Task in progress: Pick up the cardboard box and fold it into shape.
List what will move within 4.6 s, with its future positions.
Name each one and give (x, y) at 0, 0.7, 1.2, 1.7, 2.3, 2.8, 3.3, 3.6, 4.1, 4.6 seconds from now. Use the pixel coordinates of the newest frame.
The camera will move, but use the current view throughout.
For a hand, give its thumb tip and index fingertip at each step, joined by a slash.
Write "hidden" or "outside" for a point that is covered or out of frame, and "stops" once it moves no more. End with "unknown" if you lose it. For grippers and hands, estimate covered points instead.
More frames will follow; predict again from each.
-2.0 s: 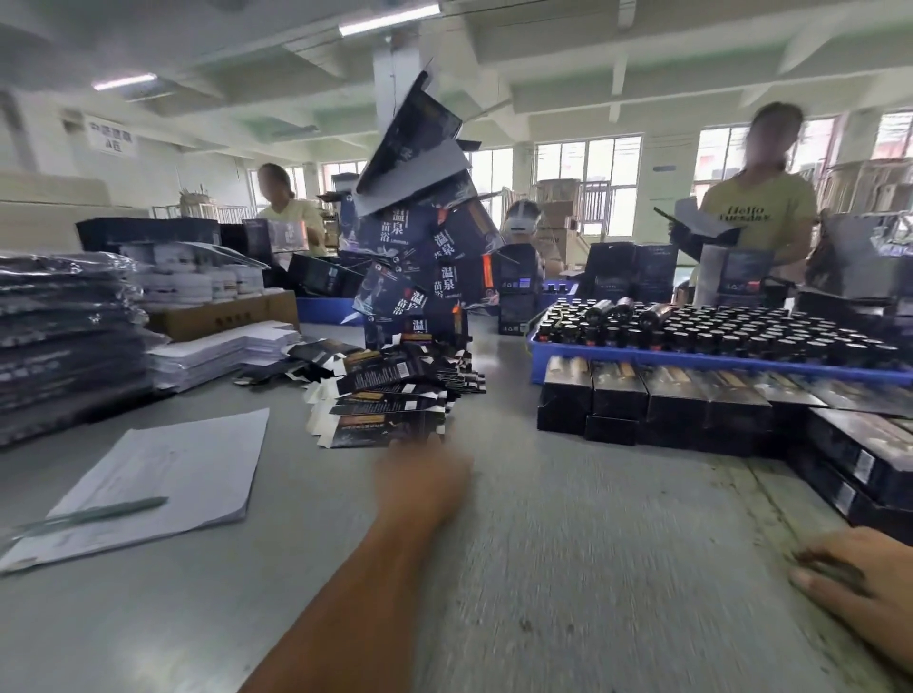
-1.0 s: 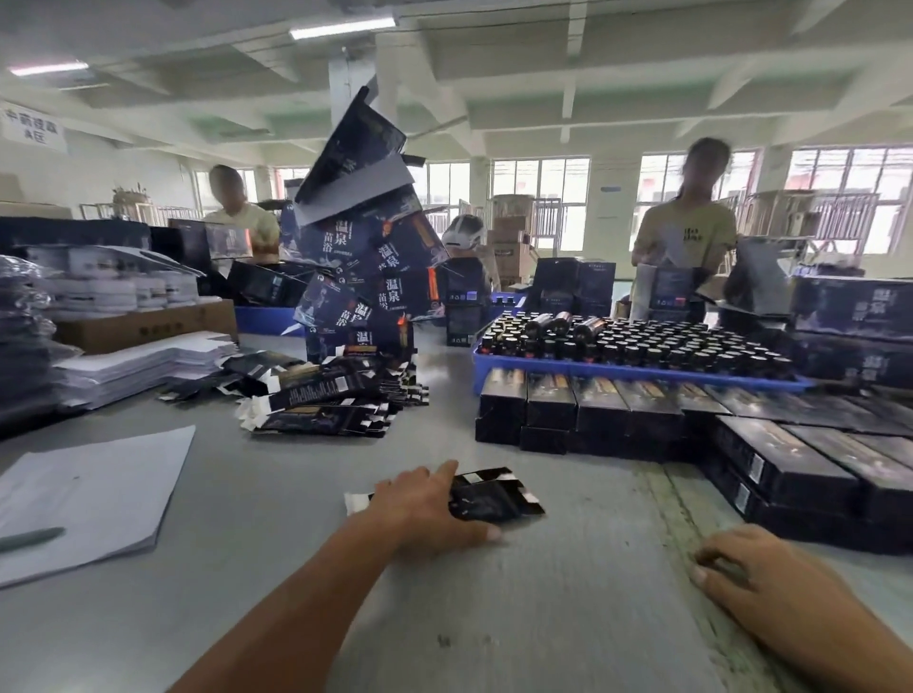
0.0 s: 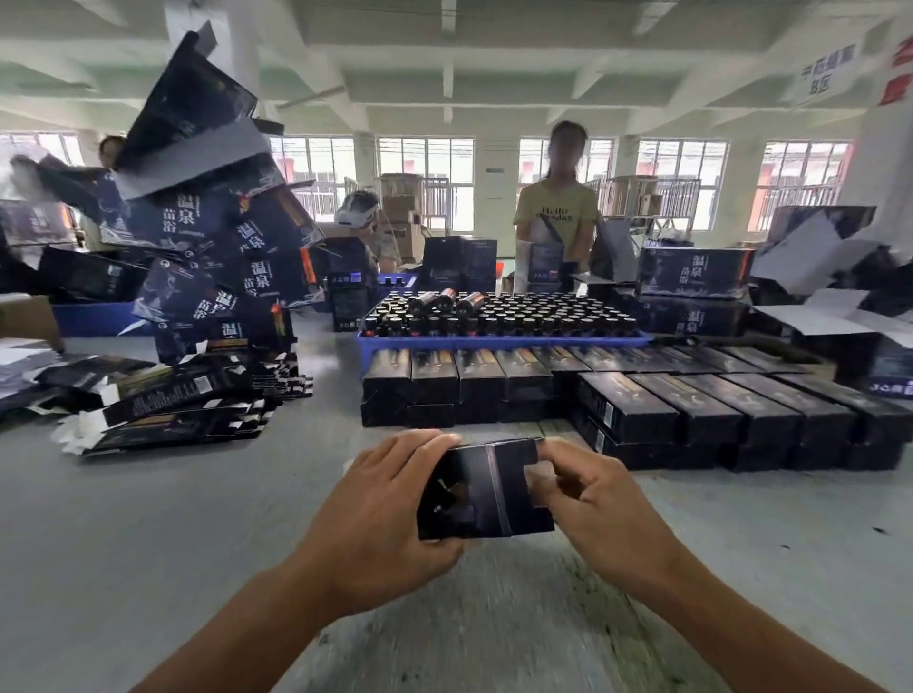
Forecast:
black printed cardboard box: (459, 490) (468, 479) (456, 479) (440, 473) (452, 478) (449, 474) (466, 486) (470, 487) (479, 435) (475, 499)
left hand: (471, 542)/(463, 435) (459, 532)/(498, 447) (470, 537)/(484, 457) (458, 522)/(484, 456) (466, 532)/(494, 465) (464, 527)/(483, 442) (484, 540)/(479, 425) (486, 545)/(483, 428) (452, 477)/(431, 393) (470, 476)/(446, 397)
right hand: (519, 462)/(514, 487) (521, 474)/(512, 413) (518, 479)/(499, 438) (482, 533)/(488, 431) (502, 507)/(502, 444) (515, 478)/(507, 430) (508, 487)/(504, 472) (505, 487)/(506, 475) (526, 494)/(528, 430) (515, 465)/(527, 401)

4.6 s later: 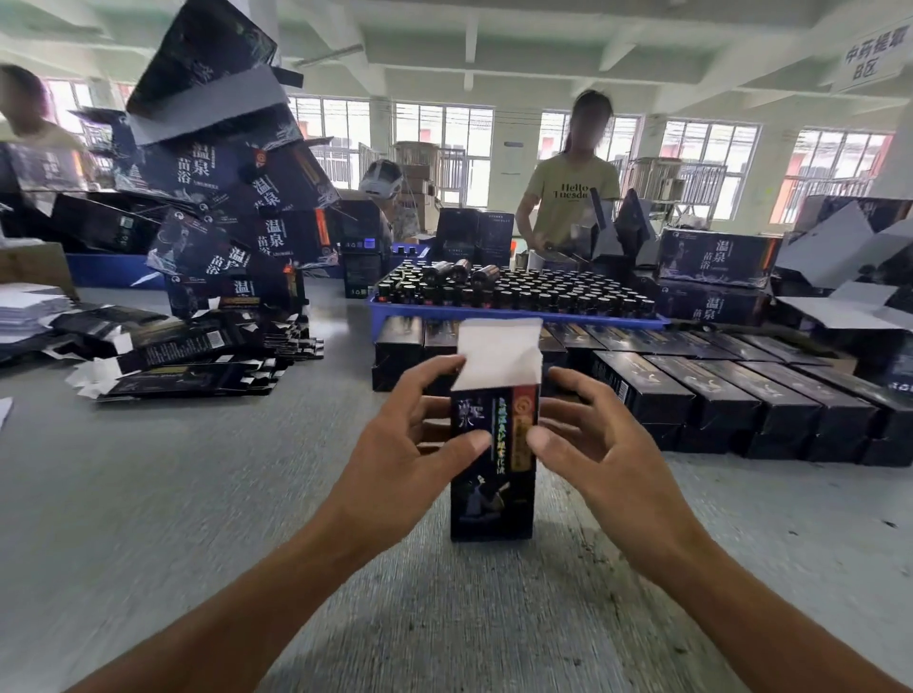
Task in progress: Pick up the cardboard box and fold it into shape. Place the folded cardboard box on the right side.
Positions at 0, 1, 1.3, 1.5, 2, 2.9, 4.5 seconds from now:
black printed cardboard box: (494, 460) (496, 472) (499, 474) (497, 473) (499, 472) (534, 420) (580, 417)
left hand: (487, 439)/(467, 358) (472, 416)/(475, 401) (477, 416)/(467, 393) (473, 406)/(476, 352) (469, 414)/(485, 394) (475, 452)/(441, 377) unknown
right hand: (533, 431)/(549, 369) (552, 414)/(542, 382) (551, 415)/(543, 392) (550, 413)/(542, 390) (554, 417)/(535, 404) (515, 461)/(543, 410) unknown

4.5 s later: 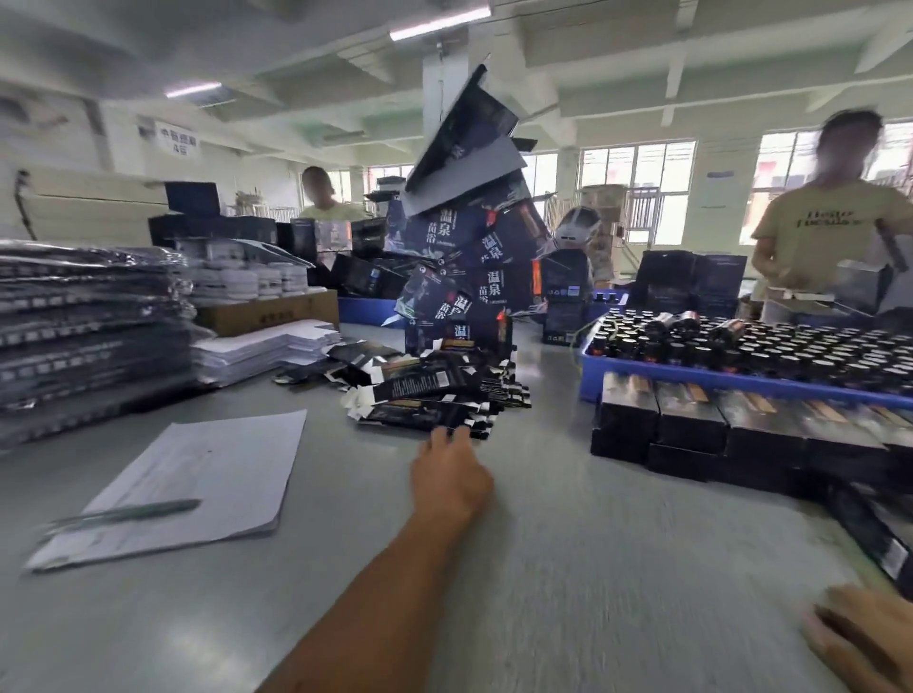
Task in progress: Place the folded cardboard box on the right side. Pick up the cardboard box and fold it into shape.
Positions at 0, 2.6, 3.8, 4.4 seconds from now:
black printed cardboard box: hidden hidden (716, 574) (763, 598)

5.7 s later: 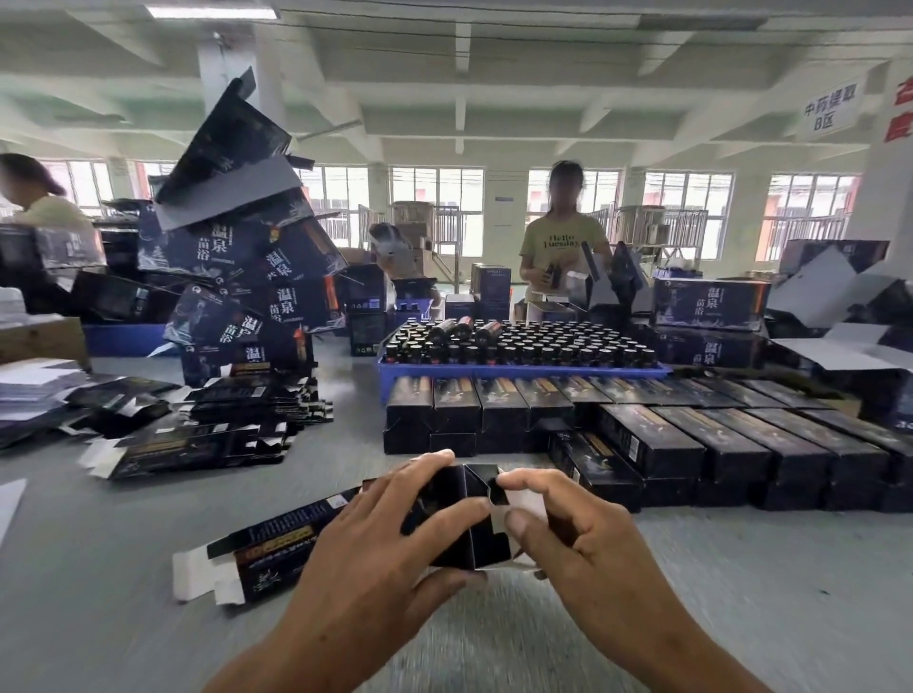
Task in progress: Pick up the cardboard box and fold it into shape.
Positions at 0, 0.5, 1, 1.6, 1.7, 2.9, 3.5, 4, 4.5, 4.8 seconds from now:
black printed cardboard box: (449, 517) (435, 515) (442, 520) (448, 523) (452, 525) (462, 534) (464, 525) (485, 562) (475, 572) (478, 572)
left hand: (476, 584)/(478, 499) (450, 583)/(470, 505) (460, 586)/(483, 510) (479, 575)/(456, 454) (481, 581)/(461, 458) (501, 591)/(485, 467) (430, 490)/(396, 419) (463, 538)/(448, 450) (445, 511)/(455, 474) (444, 508)/(454, 476)
right hand: (511, 514)/(492, 487) (479, 574)/(480, 472) (491, 543)/(495, 487) (496, 522)/(498, 496) (498, 522)/(493, 503) (482, 549)/(494, 465) (478, 604)/(476, 537) (507, 512)/(521, 475) (514, 507)/(495, 457) (510, 512)/(513, 491)

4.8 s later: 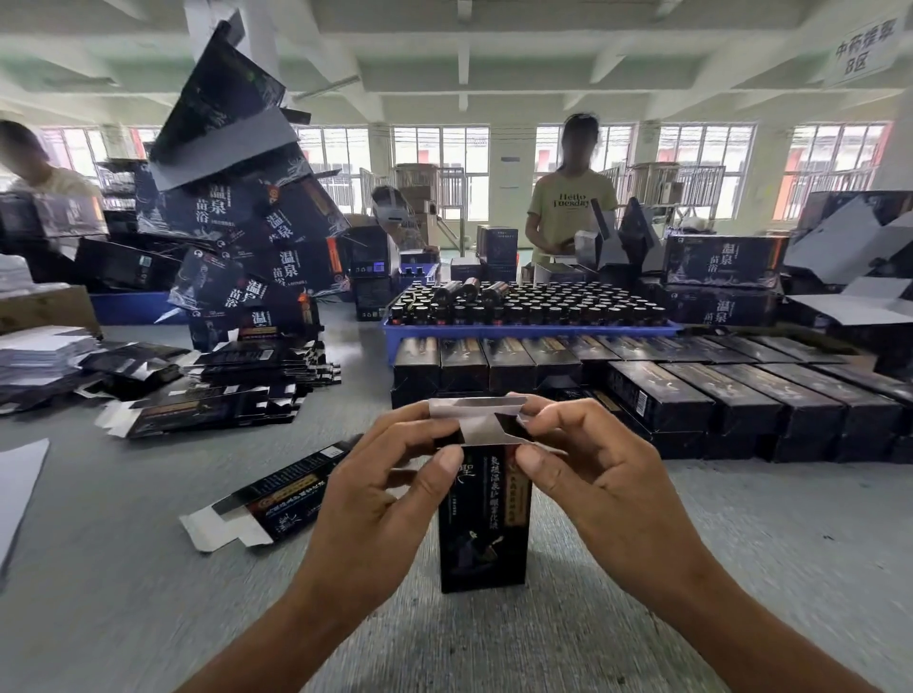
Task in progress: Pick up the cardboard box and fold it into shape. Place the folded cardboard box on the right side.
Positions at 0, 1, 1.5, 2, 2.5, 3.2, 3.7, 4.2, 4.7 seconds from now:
black printed cardboard box: (485, 512) (487, 512) (491, 513) (491, 511) (463, 475) (586, 400) stops
black printed cardboard box: (284, 496) (284, 496) (284, 496) (284, 496) (284, 496) (284, 496) (297, 489) (375, 472) (450, 493)
left hand: (451, 455)/(461, 425) (452, 450)/(450, 396) (447, 446)/(458, 412) (456, 454)/(472, 433) (447, 469)/(428, 401) (446, 488)/(444, 443) (371, 483)/(317, 441) (433, 508)/(395, 409) (484, 554)/(463, 435)
right hand: (518, 458)/(520, 437) (533, 447)/(516, 423) (532, 444)/(518, 422) (532, 448)/(517, 439) (476, 518)/(508, 405) (591, 403)/(597, 398) (488, 455)/(485, 459) (513, 465)/(512, 471) (514, 466)/(506, 471)

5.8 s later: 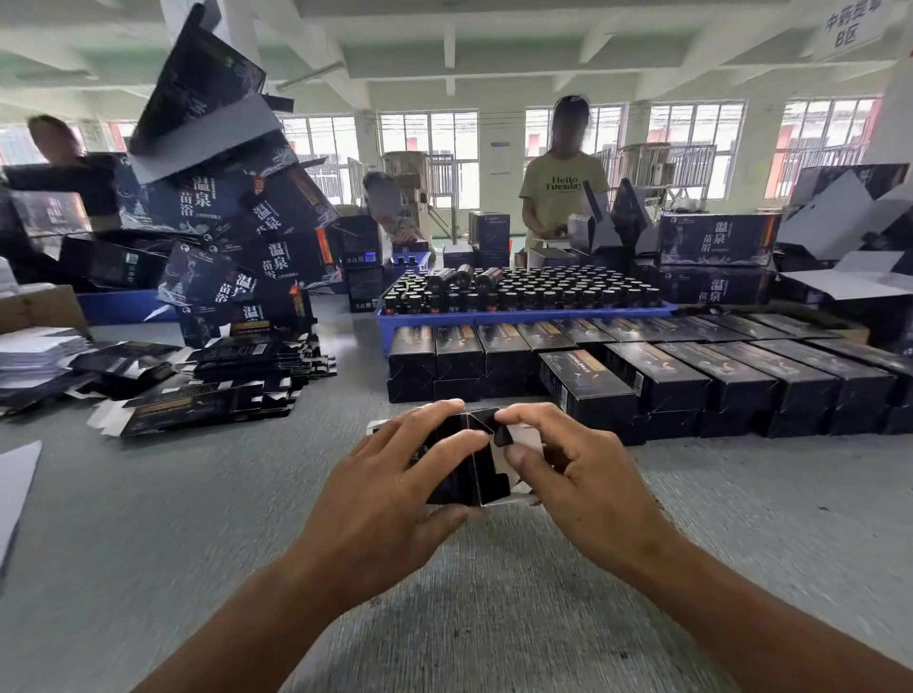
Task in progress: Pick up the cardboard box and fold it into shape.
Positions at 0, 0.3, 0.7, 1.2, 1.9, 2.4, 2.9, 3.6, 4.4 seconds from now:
black printed cardboard box: (451, 459) (438, 452) (443, 454) (443, 447) (449, 457) (455, 461) (457, 465) (462, 426) (472, 484)
left hand: (467, 522)/(476, 432) (455, 514)/(481, 429) (455, 515)/(485, 444) (454, 505)/(475, 439) (476, 513)/(472, 399) (479, 519)/(471, 393) (488, 525)/(474, 399) (438, 430)/(418, 376) (447, 448)/(435, 392)
right hand: (509, 445)/(491, 415) (494, 462)/(484, 419) (492, 483)/(487, 425) (508, 473)/(495, 403) (498, 459)/(490, 455) (498, 456)/(494, 453) (507, 447)/(492, 445) (509, 495)/(501, 442) (499, 456)/(509, 410)

